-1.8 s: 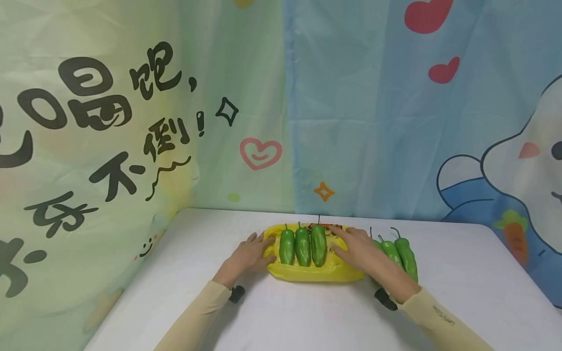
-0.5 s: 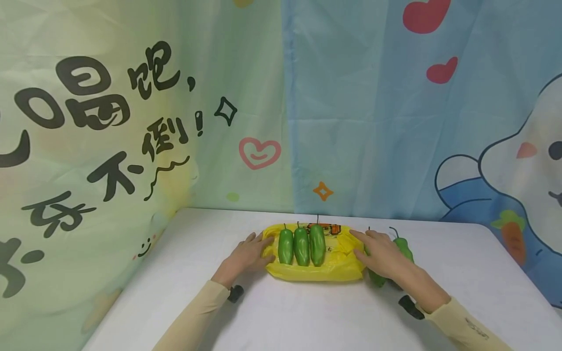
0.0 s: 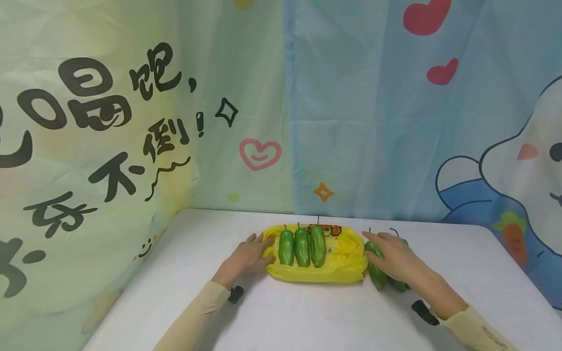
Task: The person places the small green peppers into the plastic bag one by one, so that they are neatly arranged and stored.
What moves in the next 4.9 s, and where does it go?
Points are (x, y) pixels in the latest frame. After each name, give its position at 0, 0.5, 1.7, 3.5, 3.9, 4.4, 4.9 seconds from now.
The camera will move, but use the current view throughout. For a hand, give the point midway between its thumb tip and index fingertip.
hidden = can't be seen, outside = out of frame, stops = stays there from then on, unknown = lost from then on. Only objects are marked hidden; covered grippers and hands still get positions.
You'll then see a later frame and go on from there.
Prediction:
small green pepper: (407, 260) (407, 260) (408, 264) (413, 258) (413, 255) (408, 250) (404, 248)
right hand: (368, 242) (381, 241) (404, 255) (407, 252) (406, 249) (402, 245) (397, 243)

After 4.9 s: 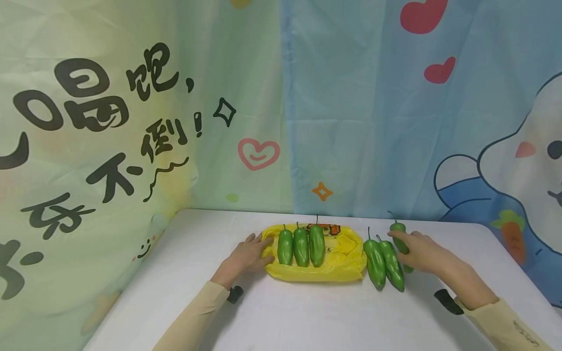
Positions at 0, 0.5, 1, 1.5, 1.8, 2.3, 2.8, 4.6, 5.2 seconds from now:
small green pepper: (402, 247) (397, 245) (387, 243) (377, 243) (374, 242) (366, 240) (356, 239) (332, 242) (331, 244)
right hand: (396, 242) (392, 241) (382, 241) (373, 241) (370, 240) (362, 238) (352, 235) (330, 237) (328, 237)

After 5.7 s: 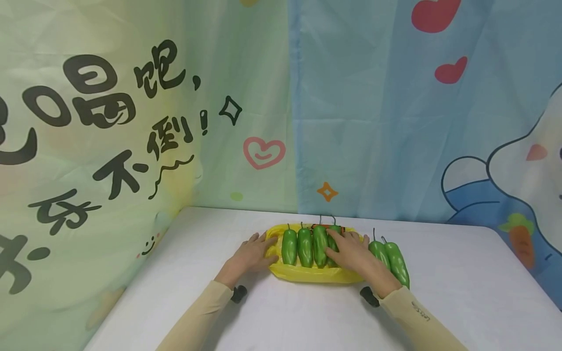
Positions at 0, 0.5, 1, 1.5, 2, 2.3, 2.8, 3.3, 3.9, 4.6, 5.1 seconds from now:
right hand: (332, 238) (331, 235) (332, 235) (335, 234) (340, 235) (347, 237) (356, 240) (364, 240) (379, 247) (391, 257) (394, 261)

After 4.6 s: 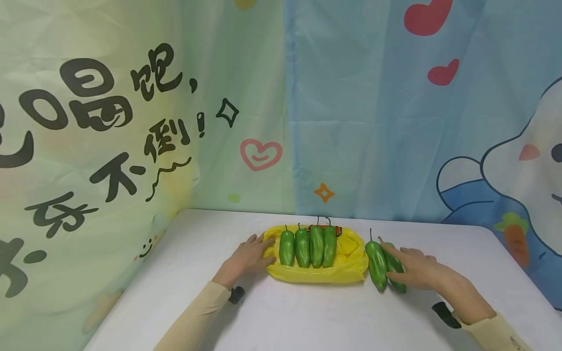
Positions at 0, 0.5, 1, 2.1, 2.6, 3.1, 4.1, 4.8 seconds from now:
small green pepper: (394, 267) (394, 267) (395, 266) (396, 265) (397, 263) (397, 261) (396, 256) (394, 254)

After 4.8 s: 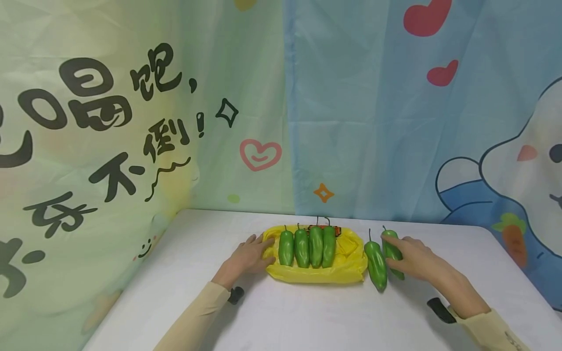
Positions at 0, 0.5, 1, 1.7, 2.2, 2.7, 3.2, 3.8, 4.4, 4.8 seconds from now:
small green pepper: (393, 254) (390, 252) (384, 249) (374, 247) (366, 246) (356, 245) (348, 243) (339, 244) (334, 242) (329, 241)
right hand: (388, 248) (385, 246) (379, 244) (369, 242) (361, 240) (352, 239) (344, 238) (335, 237) (330, 236) (326, 235)

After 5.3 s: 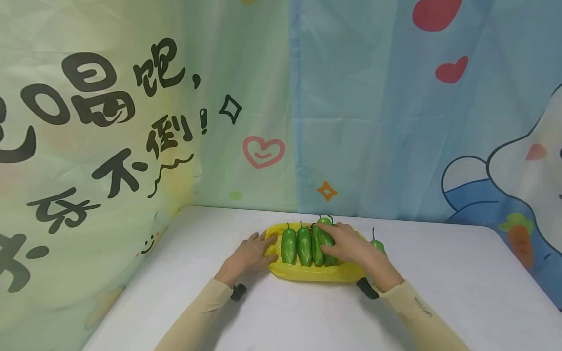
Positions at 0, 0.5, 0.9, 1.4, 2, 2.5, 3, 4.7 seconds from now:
small green pepper: (328, 240) (321, 240) (319, 240) stops
right hand: (324, 234) (319, 234) (316, 234) (314, 232) (313, 233) (313, 232) (315, 233) (340, 239)

